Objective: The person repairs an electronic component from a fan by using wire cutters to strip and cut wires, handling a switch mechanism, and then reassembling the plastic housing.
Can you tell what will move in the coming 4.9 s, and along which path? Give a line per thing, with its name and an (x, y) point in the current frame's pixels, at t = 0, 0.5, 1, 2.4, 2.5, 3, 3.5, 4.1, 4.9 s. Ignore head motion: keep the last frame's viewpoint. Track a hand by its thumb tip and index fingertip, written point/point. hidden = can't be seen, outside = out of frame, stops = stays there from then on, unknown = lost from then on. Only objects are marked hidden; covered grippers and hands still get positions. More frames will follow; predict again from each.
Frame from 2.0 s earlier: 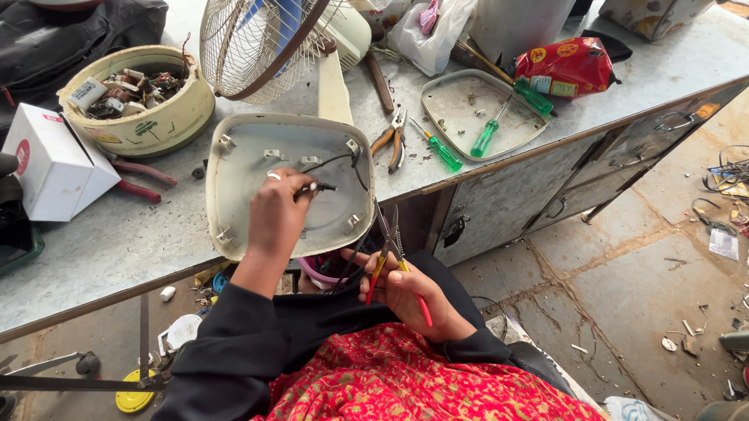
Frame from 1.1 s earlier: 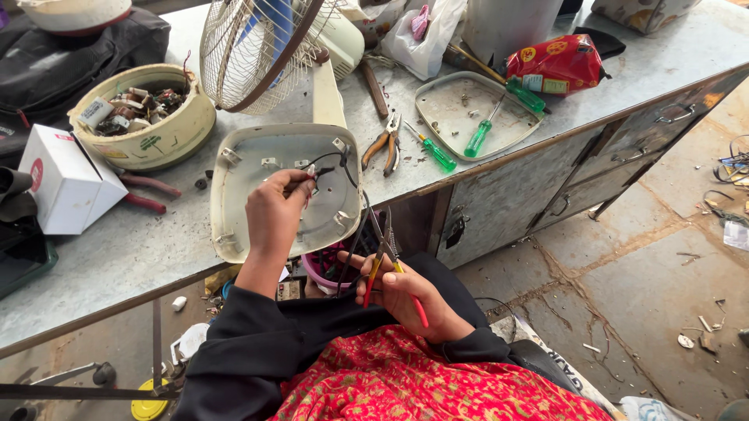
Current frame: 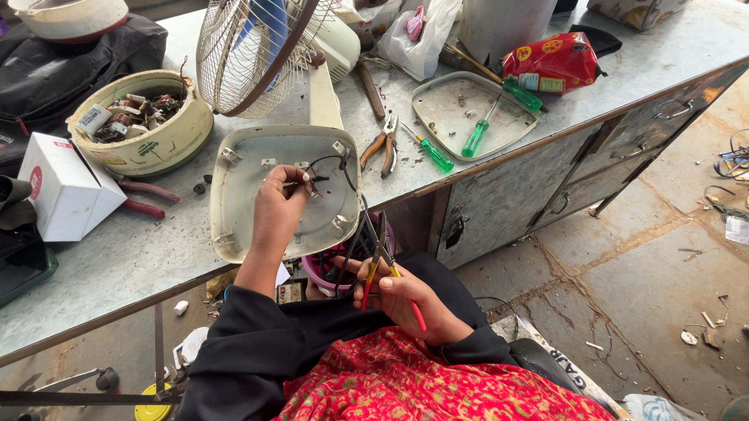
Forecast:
cream plastic fan base housing: (286, 193) (284, 192) (285, 192) (290, 191) (290, 191) (288, 191) (287, 199) (283, 208) (282, 211)
wire cutters with red and yellow handles: (384, 262) (382, 263) (383, 264) (382, 262) (381, 262) (381, 260) (395, 253) (401, 124) (372, 138)
black power cord with plug: (342, 164) (342, 166) (342, 165) (346, 170) (346, 170) (347, 170) (348, 184) (344, 190) (351, 200)
left hand: (309, 184)/(305, 180) (304, 183)/(304, 180) (304, 193)/(302, 186) (314, 201)/(319, 196) (310, 200)/(316, 195) (315, 190)/(322, 183) (354, 178)/(345, 181) (326, 191)/(330, 176) (323, 201)/(332, 183)
right hand: (385, 279)/(363, 276) (381, 280)/(361, 277) (382, 281)/(362, 277) (379, 274)/(362, 270) (378, 273)/(362, 269) (378, 273)/(361, 267) (389, 266)/(375, 254) (389, 145)/(411, 119) (360, 209)/(370, 194)

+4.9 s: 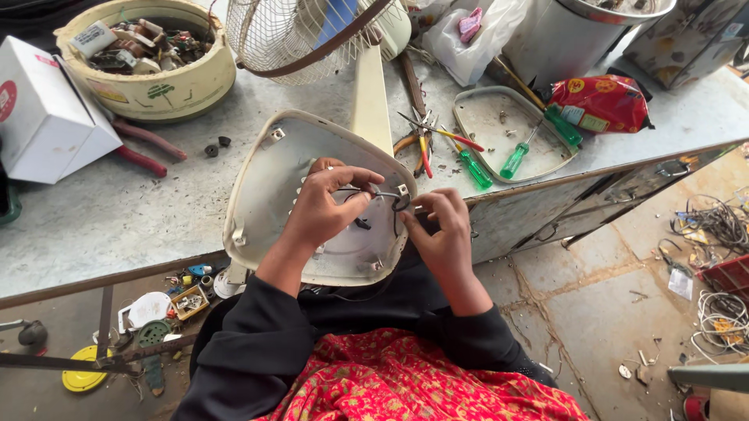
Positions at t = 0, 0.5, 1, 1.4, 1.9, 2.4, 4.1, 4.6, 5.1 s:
cream plastic fan base housing: (318, 201) (317, 202) (316, 205) (313, 206) (313, 201) (317, 237) (351, 271) (353, 265) (353, 265)
black power cord with plug: (394, 202) (393, 200) (392, 204) (386, 226) (412, 233) (454, 170) (543, 239) (614, 129) (288, 238)
left hand: (365, 198)/(379, 181) (380, 194)/(381, 181) (378, 192)/(381, 183) (387, 210)/(381, 187) (378, 208)/(377, 183) (444, 272)/(433, 217) (312, 272)/(318, 242) (358, 289)/(358, 266) (432, 321)/(437, 322)
right hand: (401, 212)/(415, 198) (413, 234)/(408, 233) (406, 255)/(398, 250) (404, 237)/(397, 235) (438, 254)/(429, 254) (496, 117)/(490, 66) (748, 0)/outside (561, 222)/(565, 195) (459, 313)/(467, 262)

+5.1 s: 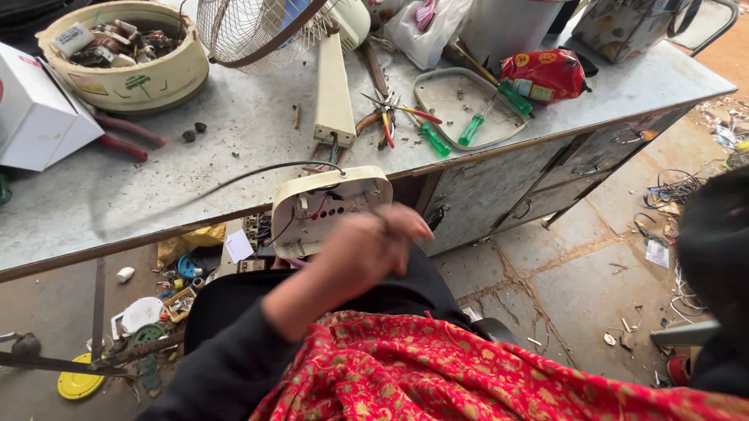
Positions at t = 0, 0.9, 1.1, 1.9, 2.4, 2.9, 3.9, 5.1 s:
wire cutters with red and yellow handles: (393, 113) (393, 113) (393, 113) (393, 113) (393, 113) (392, 104) (410, 291) (386, 318)
black power cord with plug: (275, 168) (213, 274) (246, 247) (327, 221) (351, 225) (299, 203) (287, 197) (267, 266)
left hand: (406, 238)/(411, 240) (176, 252)/(172, 241) (280, 254)/(270, 227) (300, 213)/(326, 210) (338, 250)/(344, 228) (292, 225)/(301, 209) (299, 257)/(294, 191) (284, 281)/(255, 231)
right hand: (427, 224)/(432, 184) (501, 165)/(485, 165) (561, 50)/(541, 43) (384, 257)/(372, 236) (396, 192)/(392, 171) (392, 148)/(404, 94) (392, 267)/(373, 243) (391, 315)/(367, 305)

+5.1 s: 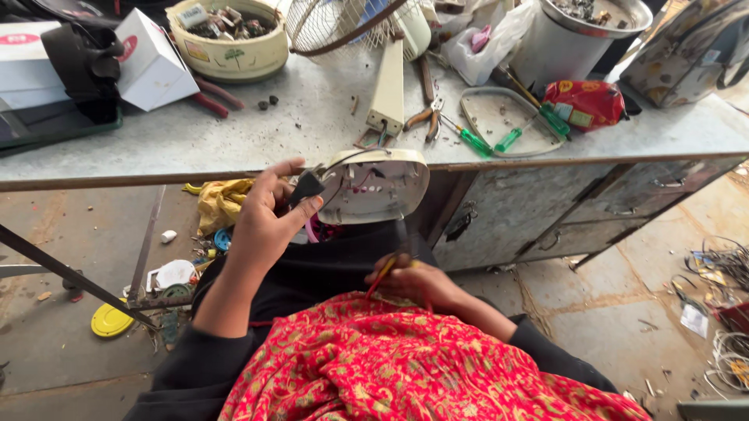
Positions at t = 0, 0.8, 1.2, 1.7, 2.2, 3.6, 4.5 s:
cream plastic fan base housing: (372, 187) (372, 187) (372, 187) (372, 187) (372, 187) (372, 187) (370, 169)
wire cutters with red and yellow handles: (398, 263) (350, 210) (358, 213) (361, 215) (360, 217) (439, 105) (438, 100)
black power cord with plug: (307, 188) (332, 180) (327, 185) (324, 187) (326, 188) (314, 164) (330, 176)
left hand: (319, 202)/(302, 159) (347, 180)/(331, 185) (345, 184)/(334, 192) (344, 185)/(335, 194) (345, 187)/(340, 192) (333, 155)/(325, 144) (329, 173)/(337, 154)
right hand: (402, 269)/(382, 260) (339, 209)/(328, 217) (347, 217)/(347, 233) (354, 220)/(344, 235) (357, 224)/(349, 236) (425, 109)/(448, 104) (358, 165)/(346, 163)

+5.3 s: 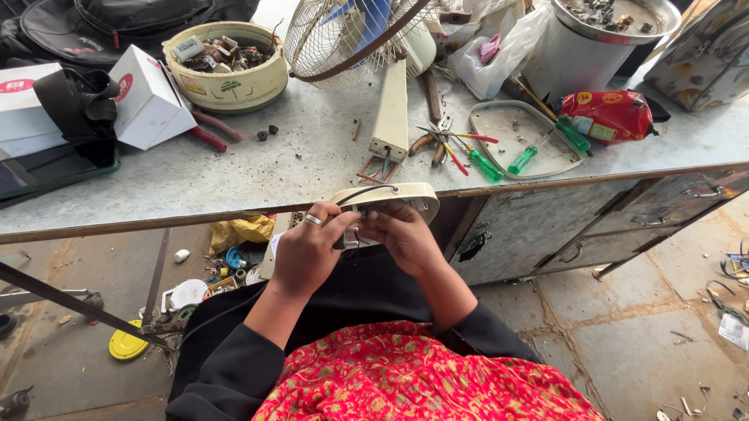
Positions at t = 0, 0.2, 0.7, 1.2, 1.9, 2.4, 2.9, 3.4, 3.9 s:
black power cord with plug: (341, 234) (338, 232) (336, 235) (332, 234) (328, 233) (329, 229) (339, 199) (329, 201) (324, 201)
left hand: (344, 230)/(354, 210) (346, 233)/(352, 214) (343, 234)/(349, 215) (336, 228)/(346, 212) (340, 225)/(343, 211) (339, 222)/(343, 208) (349, 189)/(351, 176) (338, 195)/(340, 180) (335, 201)/(338, 179)
right hand: (376, 216)/(369, 208) (361, 232)/(352, 226) (361, 224)/(348, 220) (360, 222)/(353, 224) (355, 219)/(355, 207) (358, 214)/(360, 208) (366, 190)/(367, 184) (352, 199)/(356, 201) (353, 207)/(359, 205)

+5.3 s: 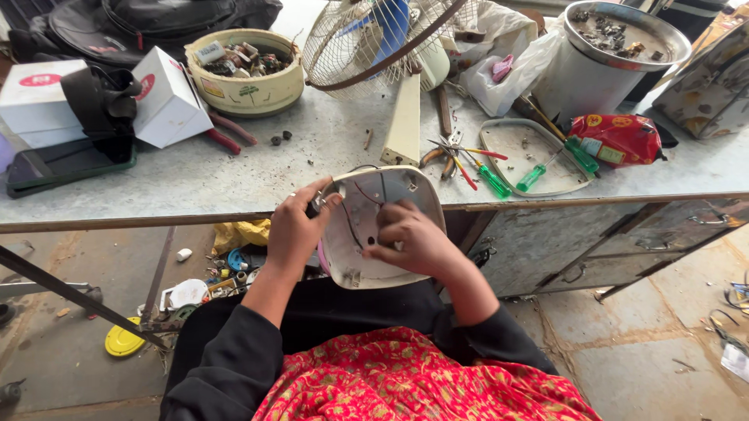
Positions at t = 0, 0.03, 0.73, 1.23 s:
cream plastic fan base housing: (382, 227) (381, 227) (378, 226) (439, 213)
black power cord with plug: (318, 203) (317, 204) (334, 163) (150, 188)
left hand: (343, 198)/(329, 180) (341, 198)/(329, 180) (354, 163)/(344, 164) (80, 92)/(76, 107)
right hand: (371, 255)/(386, 246) (374, 262)/(388, 253) (423, 196)/(431, 171) (485, 175)/(483, 165)

